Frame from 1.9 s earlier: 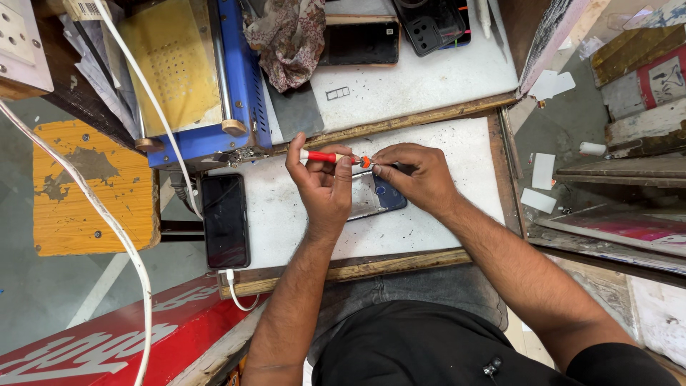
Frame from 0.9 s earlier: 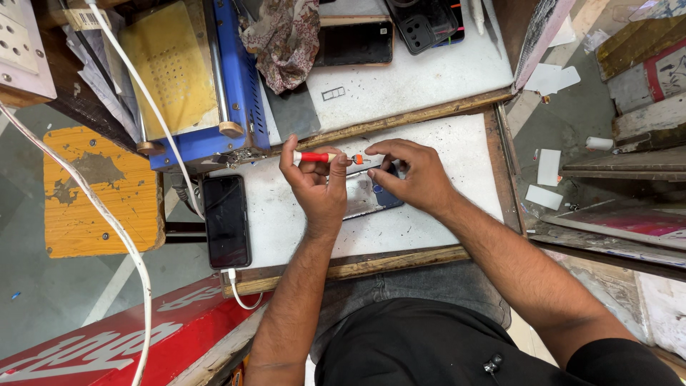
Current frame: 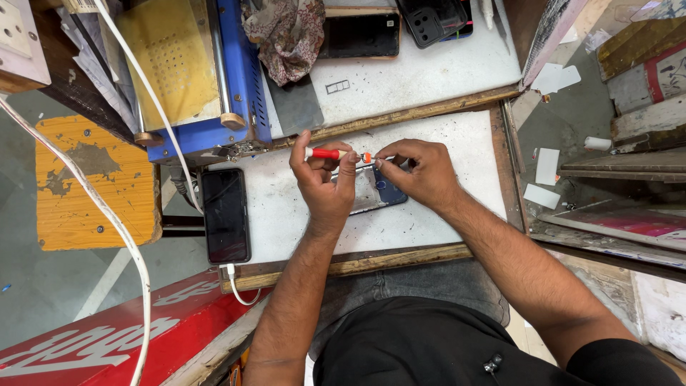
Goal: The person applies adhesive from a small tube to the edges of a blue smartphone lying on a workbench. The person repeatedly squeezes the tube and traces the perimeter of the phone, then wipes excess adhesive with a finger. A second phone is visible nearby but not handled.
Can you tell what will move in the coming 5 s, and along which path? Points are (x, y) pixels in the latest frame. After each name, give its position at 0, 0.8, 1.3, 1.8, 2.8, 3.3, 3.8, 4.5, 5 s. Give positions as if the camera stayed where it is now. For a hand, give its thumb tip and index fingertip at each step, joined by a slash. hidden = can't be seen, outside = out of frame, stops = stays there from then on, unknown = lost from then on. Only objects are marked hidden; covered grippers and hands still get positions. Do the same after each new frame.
red precision screwdriver with orange magnet: (337, 154) (344, 158) (344, 158) (340, 157) (275, 208) (286, 204) (306, 209) (304, 208) (297, 207)
left hand: (351, 154)/(311, 132) (356, 154)/(325, 138) (359, 158)/(325, 138) (355, 156)/(315, 135) (285, 205)/(243, 191) (295, 202)/(258, 184) (316, 204)/(294, 193) (313, 206)/(290, 192) (305, 204)/(279, 190)
right hand: (379, 164)/(380, 159) (382, 164)/(384, 157) (382, 166)/(385, 159) (380, 168)/(383, 162) (393, 150)/(390, 149) (409, 136)/(406, 149) stops

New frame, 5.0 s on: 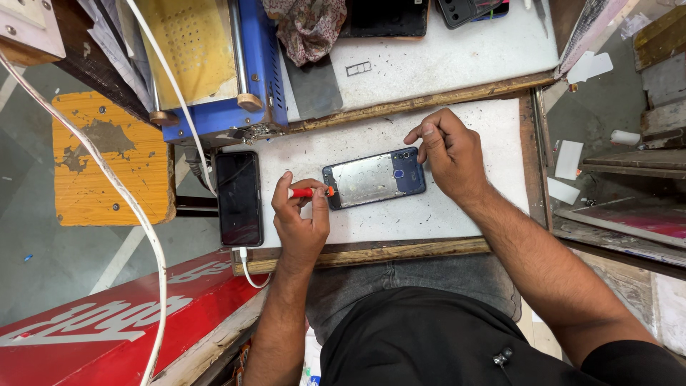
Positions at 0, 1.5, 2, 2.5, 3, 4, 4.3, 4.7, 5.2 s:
red precision screwdriver with orange magnet: (310, 193) (328, 188) (327, 182) (330, 183) (329, 185) (315, 153) (334, 80) (343, 63) (341, 129)
left hand: (318, 190)/(292, 175) (334, 193)/(330, 172) (331, 187)/(325, 160) (337, 191)/(330, 165) (337, 187)/(334, 169) (318, 158)/(313, 138) (340, 77)/(315, 54) (349, 58)/(319, 26) (347, 122)/(320, 103)
right hand: (425, 125)/(422, 136) (425, 125)/(422, 135) (416, 132)/(412, 121) (413, 142)/(407, 137) (410, 142)/(404, 136) (406, 138)/(405, 134) (433, 112)/(425, 124) (425, 114)/(421, 127) (391, 154)/(390, 135)

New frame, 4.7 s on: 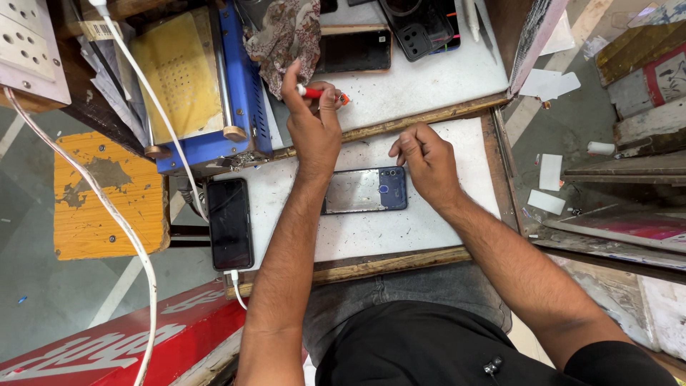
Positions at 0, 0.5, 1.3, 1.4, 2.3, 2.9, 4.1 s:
red precision screwdriver with orange magnet: (323, 94) (324, 153) (344, 171) (345, 171) (302, 217) (304, 216) (314, 206)
left hand: (329, 89)/(299, 63) (330, 146)/(304, 131) (359, 172)/(332, 151) (360, 174)/(335, 150) (310, 211)/(283, 201) (313, 210)/(286, 201) (320, 210)/(312, 189)
right hand: (402, 135)/(400, 147) (373, 173)/(371, 156) (372, 180)/(375, 170) (374, 179)/(376, 169) (387, 162)/(383, 155) (387, 163)/(383, 156) (394, 151)/(403, 147)

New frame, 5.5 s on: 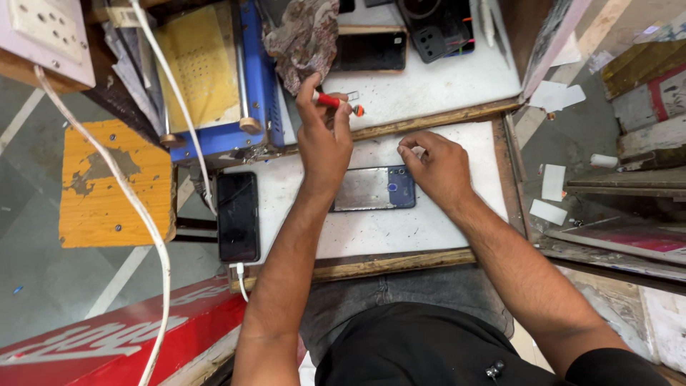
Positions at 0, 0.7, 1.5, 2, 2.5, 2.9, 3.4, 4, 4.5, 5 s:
red precision screwdriver with orange magnet: (336, 103) (343, 140) (373, 155) (359, 152) (368, 157) (357, 162) (365, 201) (375, 202) (387, 202) (383, 196)
left hand: (343, 108)/(317, 79) (350, 136)/(320, 115) (383, 160)/(363, 141) (371, 154)/(340, 132) (382, 158)/(356, 137) (372, 161)/(349, 146) (375, 201)/(356, 182) (384, 205)/(375, 187) (388, 208)/(393, 184) (389, 199)/(395, 179)
right hand: (401, 150)/(404, 143) (386, 166)/(385, 150) (395, 162)/(398, 158) (393, 165)/(395, 160) (393, 166)/(398, 160) (386, 177)/(390, 155) (407, 147)/(403, 144) stops

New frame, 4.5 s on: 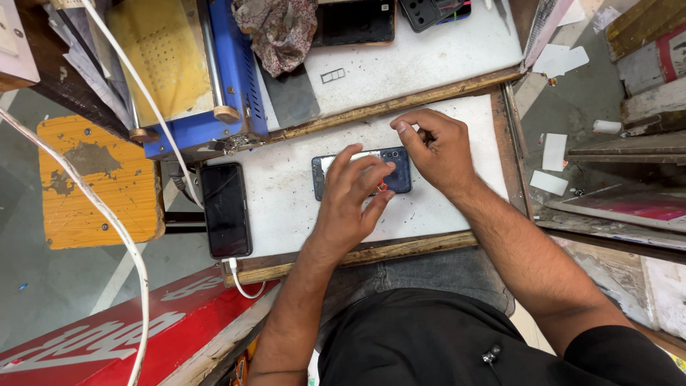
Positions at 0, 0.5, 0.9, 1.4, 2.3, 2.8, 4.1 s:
red precision screwdriver with orange magnet: (382, 187) (378, 180) (383, 188) (359, 145) (317, 72) (346, 118) (362, 131)
left hand: (383, 193)/(387, 168) (383, 182)/(389, 162) (386, 195)/(390, 171) (391, 199)/(393, 178) (324, 75)/(285, 46) (352, 122)/(319, 89) (376, 135)/(347, 108)
right hand: (401, 126)/(397, 122) (400, 128)/(396, 126) (399, 126)/(396, 122) (400, 129)/(396, 126) (393, 130)/(393, 121) (388, 138)/(388, 129) (390, 144)/(395, 136)

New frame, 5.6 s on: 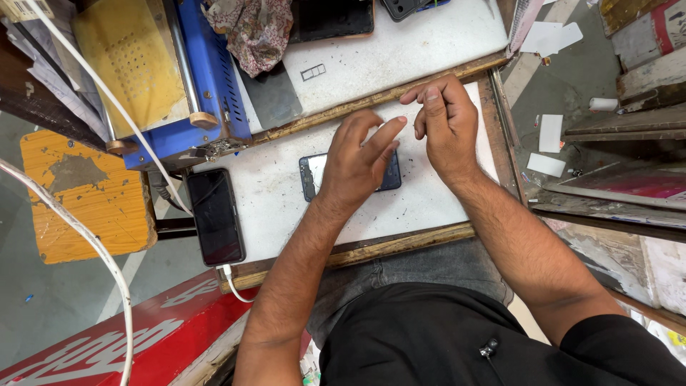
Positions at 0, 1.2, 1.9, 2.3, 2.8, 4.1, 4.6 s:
red precision screwdriver with orange magnet: hidden hidden (389, 126) (395, 133) (393, 126) (297, 36) (300, 63)
left hand: (394, 143)/(403, 116) (400, 135)/(408, 102) (400, 131)/(407, 100) (400, 136)/(414, 110) (404, 133)/(415, 105) (310, 34)/outside (314, 60)/(265, 33)
right hand: (433, 89)/(422, 101) (431, 103)/(427, 71) (430, 91)/(425, 71) (426, 91)/(422, 73) (425, 92)/(419, 76) (417, 90)/(406, 108) (392, 110)/(391, 96)

